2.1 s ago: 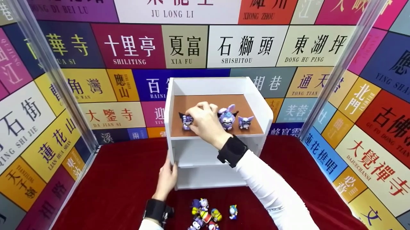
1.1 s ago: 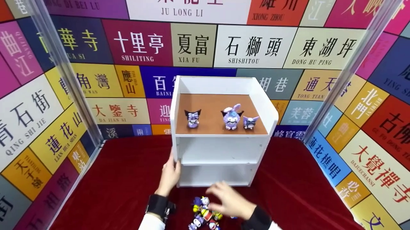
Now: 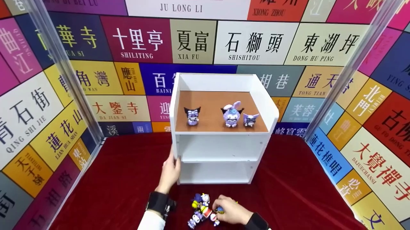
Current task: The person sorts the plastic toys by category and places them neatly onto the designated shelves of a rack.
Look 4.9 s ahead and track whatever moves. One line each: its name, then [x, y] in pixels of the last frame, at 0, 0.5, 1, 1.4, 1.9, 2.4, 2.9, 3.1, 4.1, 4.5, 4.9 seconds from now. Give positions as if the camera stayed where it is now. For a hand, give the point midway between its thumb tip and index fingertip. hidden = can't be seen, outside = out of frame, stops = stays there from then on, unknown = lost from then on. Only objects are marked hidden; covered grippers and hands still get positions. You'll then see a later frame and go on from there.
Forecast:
yellow Minion figure: [219, 209] [221, 203] [223, 197] [223, 200] stops
small white figure with green hat: [234, 210] [234, 210] [234, 210] hidden hidden hidden [234, 202] [234, 196] [244, 166] [244, 154] [243, 152]
right hand: [219, 209] [222, 200] [224, 188] [222, 197] [223, 196] [228, 202] [235, 202] [236, 197] [244, 162] [246, 151] [247, 148]

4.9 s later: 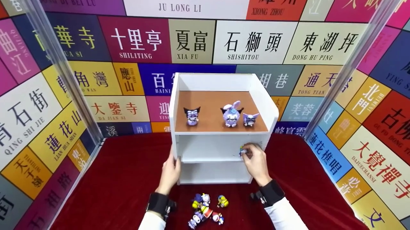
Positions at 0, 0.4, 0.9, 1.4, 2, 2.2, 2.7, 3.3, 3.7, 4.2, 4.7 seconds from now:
small white and blue figure: [206, 198] [206, 198] [206, 198] [206, 198] [206, 198] [206, 198] [206, 198] [205, 198] [208, 201] [212, 205] [214, 196]
right hand: [247, 148] [245, 147] [245, 148] [246, 150] [229, 169] [210, 186] [203, 198] [205, 205] [209, 206] [214, 207] [215, 195]

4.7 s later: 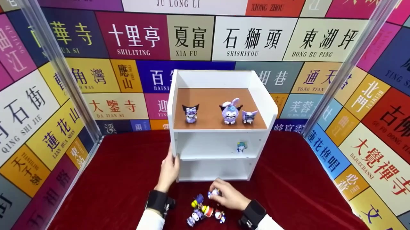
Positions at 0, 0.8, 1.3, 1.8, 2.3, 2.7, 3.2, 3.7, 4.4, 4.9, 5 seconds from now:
small white and blue figure: [213, 193] [230, 162] [229, 157] [230, 149] [228, 148] stops
right hand: [214, 192] [230, 159] [232, 153] [234, 144] [231, 143] [229, 143] [228, 144] [228, 143] [204, 191] [200, 214] [200, 214]

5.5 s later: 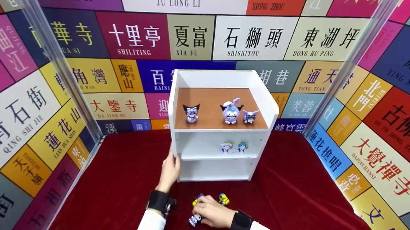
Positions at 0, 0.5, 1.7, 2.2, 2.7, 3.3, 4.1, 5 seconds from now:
purple Kuromi figure with black ears: [195, 219] [201, 200] [222, 167] [224, 162] [225, 159] [228, 126] [210, 113] [209, 114]
right hand: [202, 214] [206, 196] [223, 165] [226, 160] [230, 154] [234, 122] [215, 108] [214, 109]

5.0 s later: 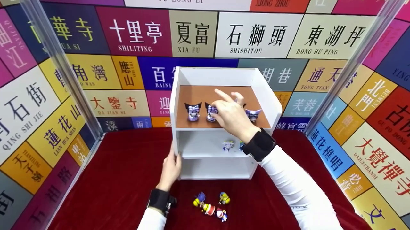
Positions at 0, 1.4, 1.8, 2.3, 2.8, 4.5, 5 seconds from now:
yellow Minion figure: [224, 198] [224, 198] [224, 198] [224, 198] [224, 200] [239, 162] [240, 161]
right hand: [216, 108] [233, 116] [233, 160] [227, 192] [227, 197] [241, 158] [243, 157]

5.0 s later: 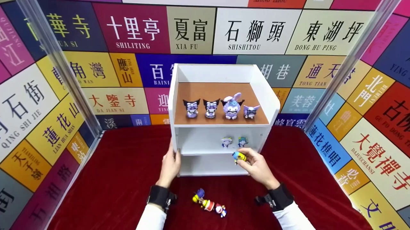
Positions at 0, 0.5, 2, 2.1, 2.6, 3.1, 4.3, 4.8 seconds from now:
yellow Minion figure: [239, 157] hidden [234, 165] stops

